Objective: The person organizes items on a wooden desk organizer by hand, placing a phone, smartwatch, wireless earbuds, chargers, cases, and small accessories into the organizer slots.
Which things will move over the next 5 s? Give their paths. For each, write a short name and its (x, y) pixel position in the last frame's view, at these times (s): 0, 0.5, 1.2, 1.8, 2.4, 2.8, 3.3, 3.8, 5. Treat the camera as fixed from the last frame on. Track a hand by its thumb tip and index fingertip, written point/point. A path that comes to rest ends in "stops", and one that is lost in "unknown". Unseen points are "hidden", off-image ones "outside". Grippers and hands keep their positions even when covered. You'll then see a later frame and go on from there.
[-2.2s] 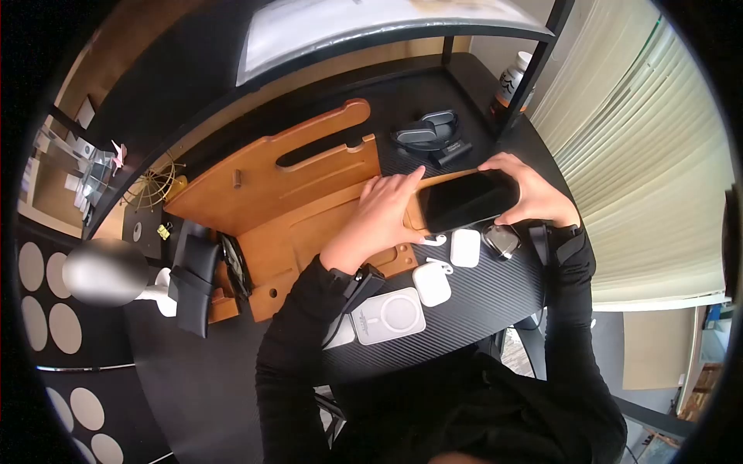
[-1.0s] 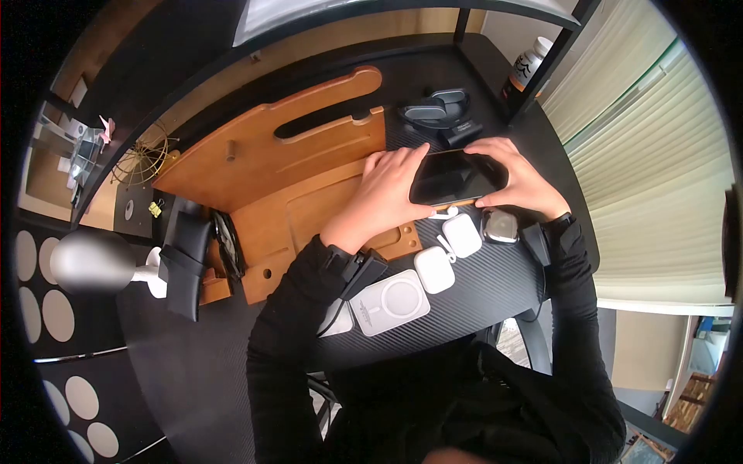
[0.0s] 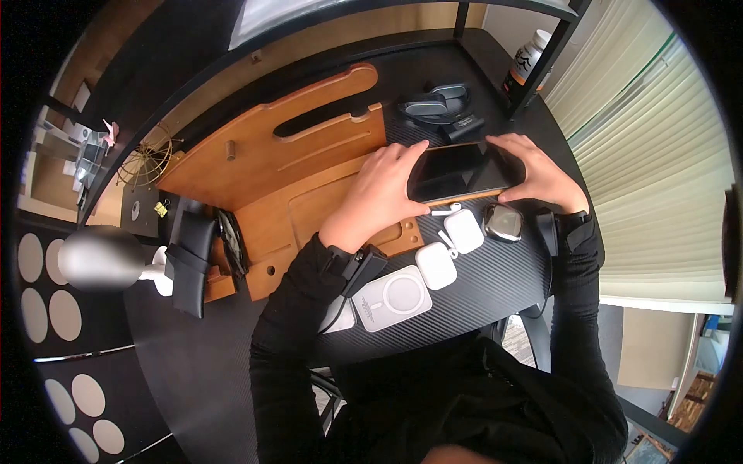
black smartphone: (463, 172) (473, 164) (368, 195) (337, 188) (337, 189) (335, 185) (331, 183) (329, 179) (324, 182)
wooden shelf board: (462, 197) (472, 193) (373, 227) (346, 218) (325, 155) (322, 153) (319, 151) (341, 206) (339, 208)
left hand: (424, 208)/(424, 142) (424, 200)/(425, 125) (298, 223)/(314, 195) (276, 217)/(290, 188) (281, 218)/(291, 186) (278, 214)/(288, 185) (268, 212)/(282, 184) (293, 234)/(284, 179) (295, 231)/(292, 192)
right hand: (505, 199)/(490, 138) (520, 192)/(501, 128) (433, 219)/(410, 142) (393, 172)/(395, 143) (392, 172)/(393, 138) (388, 179)/(391, 136) (385, 188)/(388, 137) (384, 182)/(388, 142) (382, 178)/(383, 144)

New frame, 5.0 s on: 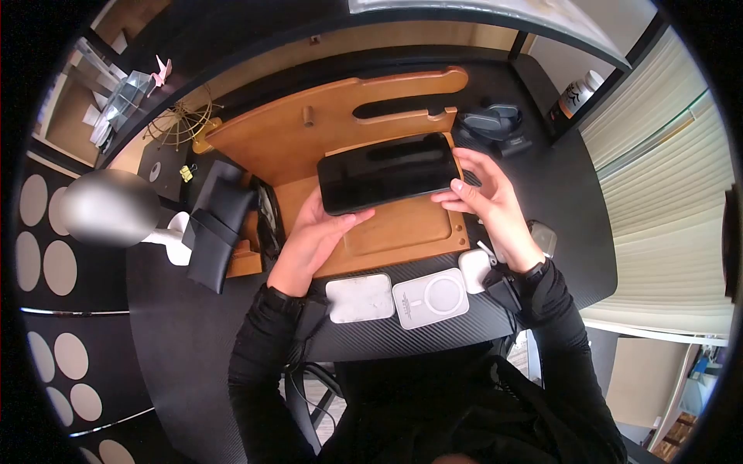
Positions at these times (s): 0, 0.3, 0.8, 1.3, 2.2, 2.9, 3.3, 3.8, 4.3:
black smartwatch with strap: (495, 123) (495, 123) (495, 123) (495, 123) (464, 65) (455, 100) stops
white earbud case: (504, 245) (504, 245) (504, 245) (504, 245) (504, 245) (504, 245) (503, 239) (483, 238) (395, 252)
left hand: (352, 216)/(351, 176) (349, 206)/(350, 173) (317, 182)/(347, 166) (332, 191)/(348, 165) (345, 198)/(353, 170) (343, 196)/(355, 175) (336, 195)/(357, 186) (367, 242)/(405, 235) (376, 253)/(407, 233)
right hand: (453, 179)/(452, 147) (450, 188)/(451, 148) (450, 187)/(452, 148) (497, 166)/(498, 138) (485, 120)/(475, 83) (516, 203)/(507, 178) (507, 256)/(496, 219) (483, 256)/(470, 224) (407, 264)/(398, 236)

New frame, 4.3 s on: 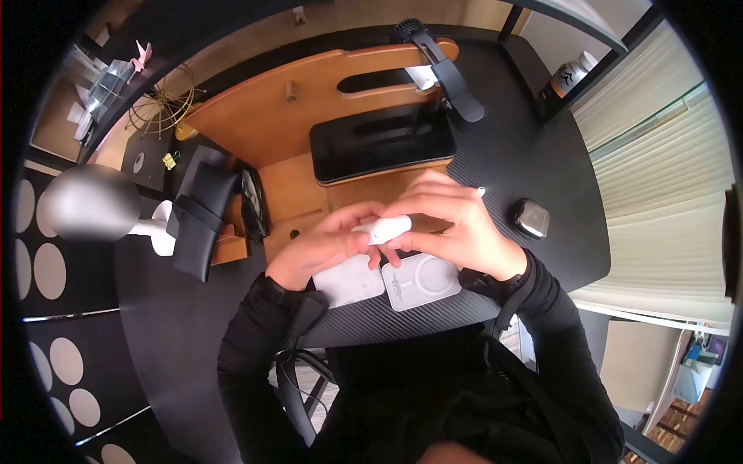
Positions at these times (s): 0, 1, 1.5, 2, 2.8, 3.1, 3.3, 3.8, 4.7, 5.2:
white wireless earbud: (479, 191) (465, 189) (414, 229) (407, 233) (419, 214) (409, 225) (406, 227) (404, 228) hidden hidden
left hand: (364, 231)/(396, 210) (366, 241)/(401, 207) (377, 254)/(401, 218) (378, 249)/(400, 217) (376, 239)/(404, 214) stops
right hand: (397, 242)/(387, 213) (476, 198)/(468, 187) (430, 233)/(415, 224) (411, 247)/(406, 231) (428, 224)/(415, 205) (418, 237)/(404, 219) (416, 243)/(401, 226) (416, 245)/(408, 226) (451, 214)/(443, 201) (484, 225)/(478, 216)

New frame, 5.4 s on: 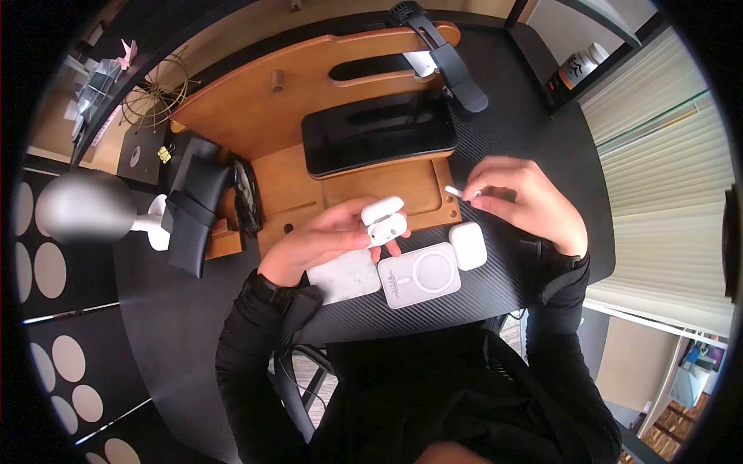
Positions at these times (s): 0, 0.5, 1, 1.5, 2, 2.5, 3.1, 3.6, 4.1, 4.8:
white earbud case: (385, 222) (387, 230) (388, 230) (386, 230) (385, 226) (387, 228) (385, 232) (381, 222) (377, 217) (333, 204)
white earbud case: (468, 246) (468, 246) (468, 246) (468, 246) (468, 246) (468, 246) (468, 246) (468, 247) (465, 224) (391, 192)
white wireless earbud: (461, 193) (417, 234) (418, 230) (408, 236) (402, 236) hidden hidden hidden hidden hidden
left hand: (366, 239)/(400, 207) (375, 255)/(400, 215) (374, 259)/(399, 216) (375, 261)/(400, 217) (371, 246)/(398, 211) (363, 243)/(401, 217) (366, 233)/(400, 214) (359, 221)/(399, 203) (367, 217)/(396, 202) (333, 227)/(333, 179)
right hand: (478, 199)/(470, 195) (430, 230)/(415, 224) (430, 214)/(419, 214) (411, 232)/(403, 226) (410, 253)/(406, 232) (414, 235)/(409, 218) (412, 240)/(404, 226) (471, 258)/(474, 224) (472, 230)/(477, 205) (423, 222)/(412, 200)

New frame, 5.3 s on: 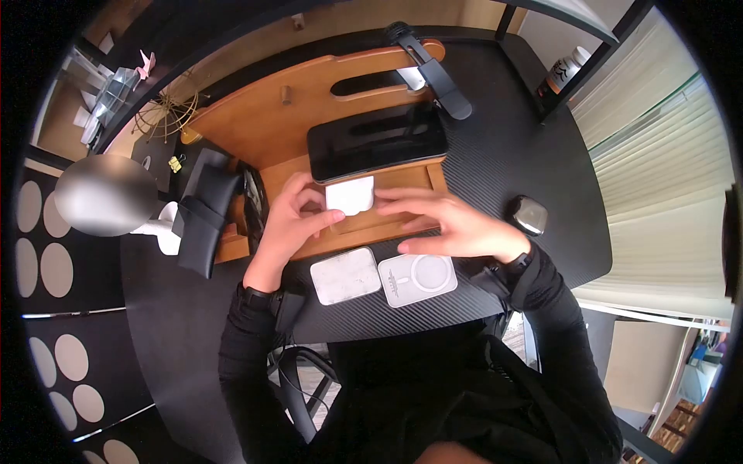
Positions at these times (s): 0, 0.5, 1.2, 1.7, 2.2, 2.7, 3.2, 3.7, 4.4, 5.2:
glossy dark metallic case: (528, 215) (525, 214) (430, 219) (426, 208) (387, 197) stops
plain silver power bank: (345, 275) (345, 275) (345, 275) (345, 275) (345, 275) (342, 279) (452, 181) (439, 164) (416, 174) (404, 172)
left hand: (340, 213)/(328, 188) (350, 210)/(335, 175) (349, 207)/(335, 169) (344, 197)/(316, 149) (341, 195)/(309, 145) (342, 195)/(319, 153) stops
right hand: (403, 247)/(380, 211) (523, 237)/(516, 194) (443, 238)/(417, 198) (440, 227)/(419, 186) (397, 290)/(372, 261) (375, 289)/(345, 268) (477, 208)/(459, 168) (446, 179)/(458, 136) (438, 178)/(439, 141) (396, 227)/(407, 182)

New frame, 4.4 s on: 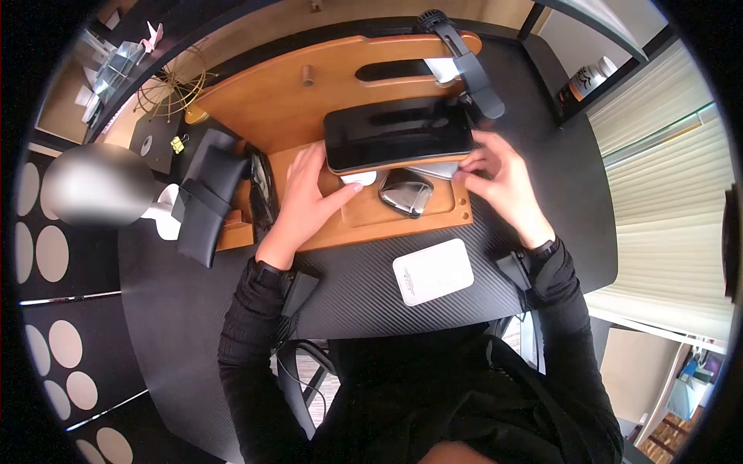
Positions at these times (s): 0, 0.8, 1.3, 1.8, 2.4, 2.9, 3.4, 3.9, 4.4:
glossy dark metallic case: (405, 193) (406, 191) (404, 200) (442, 195) (448, 186) (439, 186) stops
white MagSafe power bank with ring: (433, 271) (433, 271) (433, 271) (431, 269) (389, 227) (383, 194) (371, 198) stops
black leather wallet with strap: (210, 205) (210, 205) (210, 205) (210, 205) (210, 205) (210, 205) (210, 205) (213, 194) (173, 185)
left hand: (357, 184)/(336, 141) (357, 184)/(333, 142) (358, 185)/(334, 142) (412, 300)/(434, 251) (373, 257)/(388, 219) (376, 228)/(378, 210) (373, 229)/(377, 220) (225, 233)/(191, 169) (165, 223)/(151, 178)
right hand: (459, 176)/(462, 138) (414, 224)/(428, 177) (408, 227)/(423, 184) (444, 222)/(472, 195) (445, 214)/(482, 199) (440, 231)/(483, 225) (444, 210)/(476, 213) (445, 211)/(477, 215) (447, 213)/(484, 213)

